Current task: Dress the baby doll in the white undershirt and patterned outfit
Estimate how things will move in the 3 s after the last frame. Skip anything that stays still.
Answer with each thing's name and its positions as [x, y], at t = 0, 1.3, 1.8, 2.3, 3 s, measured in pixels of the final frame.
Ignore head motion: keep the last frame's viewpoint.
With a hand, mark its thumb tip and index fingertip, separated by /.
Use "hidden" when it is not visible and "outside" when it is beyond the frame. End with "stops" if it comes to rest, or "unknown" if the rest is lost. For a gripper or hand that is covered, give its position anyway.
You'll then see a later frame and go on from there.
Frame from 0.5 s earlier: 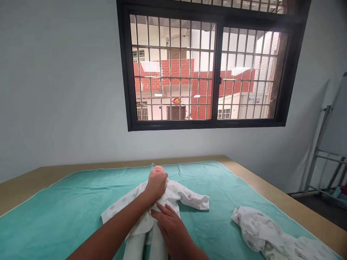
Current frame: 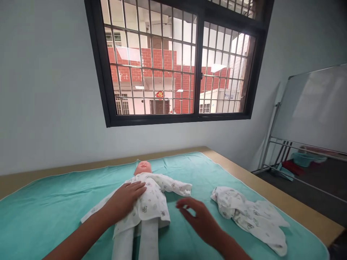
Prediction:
white patterned baby shirt: [146, 198] [134, 204] stops
white patterned baby pants: [250, 215] [205, 242] hidden hidden hidden
right hand: [182, 210]/[178, 209] [230, 222]/[216, 209] unknown

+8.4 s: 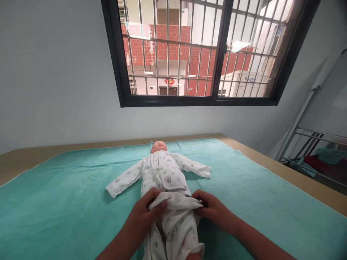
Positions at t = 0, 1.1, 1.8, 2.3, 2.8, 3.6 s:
white patterned baby pants: [173, 225] [161, 195] [156, 193] [162, 205] [163, 219] [163, 218]
right hand: [196, 211]/[194, 205] [160, 203]/[162, 194] [161, 201]/[161, 196] [169, 192]/[170, 185] [166, 215]/[159, 202] [160, 190]/[157, 188]

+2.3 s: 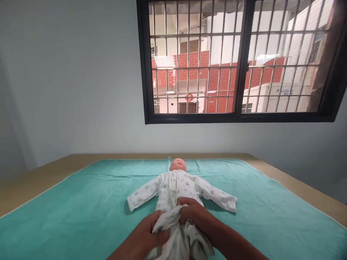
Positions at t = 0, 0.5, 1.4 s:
white patterned baby pants: [176, 236] [177, 255] [177, 254]
left hand: [173, 232]/[174, 223] [176, 252]/[173, 227] [179, 233]/[182, 214]
right hand: [184, 222]/[186, 213] [180, 251]/[173, 231] [175, 217]/[172, 214]

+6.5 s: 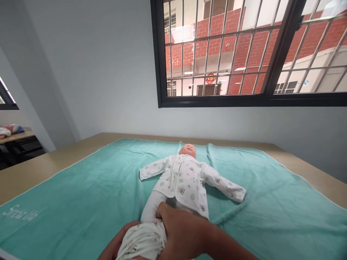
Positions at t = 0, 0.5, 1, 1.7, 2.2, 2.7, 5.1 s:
white patterned baby shirt: [184, 181] [184, 181] [184, 181] [182, 166] [177, 165] [177, 173] [175, 169]
white patterned baby pants: [142, 242] [141, 241] [153, 210] [162, 205] stops
baby doll: [182, 183] [181, 183] [181, 171] stops
right hand: outside/[159, 224] [159, 251]/[157, 227] [163, 205]/[167, 217] [183, 182]/[182, 175] [204, 169]/[203, 170] [210, 178]/[202, 171] unknown

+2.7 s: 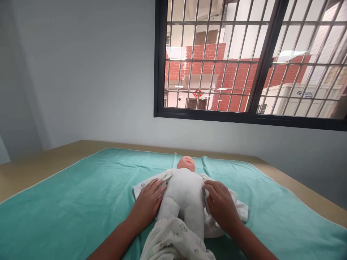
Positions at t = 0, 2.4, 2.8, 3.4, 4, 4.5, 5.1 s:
white patterned baby shirt: [182, 191] [187, 186] stops
white patterned baby pants: [175, 243] [175, 243] [175, 243] [173, 225] [179, 223] [184, 213] [184, 213]

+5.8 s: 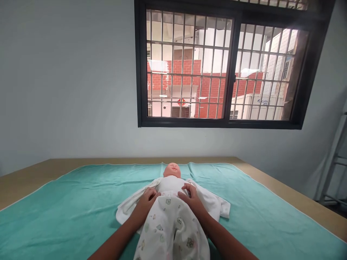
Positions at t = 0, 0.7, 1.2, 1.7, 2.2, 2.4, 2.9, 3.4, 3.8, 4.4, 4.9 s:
white patterned baby pants: [172, 229] [173, 229] [176, 226] [183, 232] [179, 239] [179, 239] [175, 215] [175, 217] [177, 218] [180, 219] [179, 222]
left hand: [160, 192]/[155, 200] [151, 225]/[158, 216] [159, 207]/[158, 207] [164, 203]/[163, 202] [157, 201]/[157, 202] [160, 211]/[158, 210] [158, 188]/[157, 191] [160, 207]/[161, 204] [162, 209]/[160, 204] [165, 203]/[163, 202] [163, 203]/[161, 199]
right hand: [180, 194]/[183, 190] [192, 223]/[190, 224] [191, 208]/[195, 212] [196, 197]/[204, 204] [192, 201]/[193, 201] [191, 209]/[195, 210] [184, 184]/[190, 189] [189, 193]/[191, 199] [193, 208]/[191, 200] [191, 200]/[192, 199] [192, 202]/[197, 201]

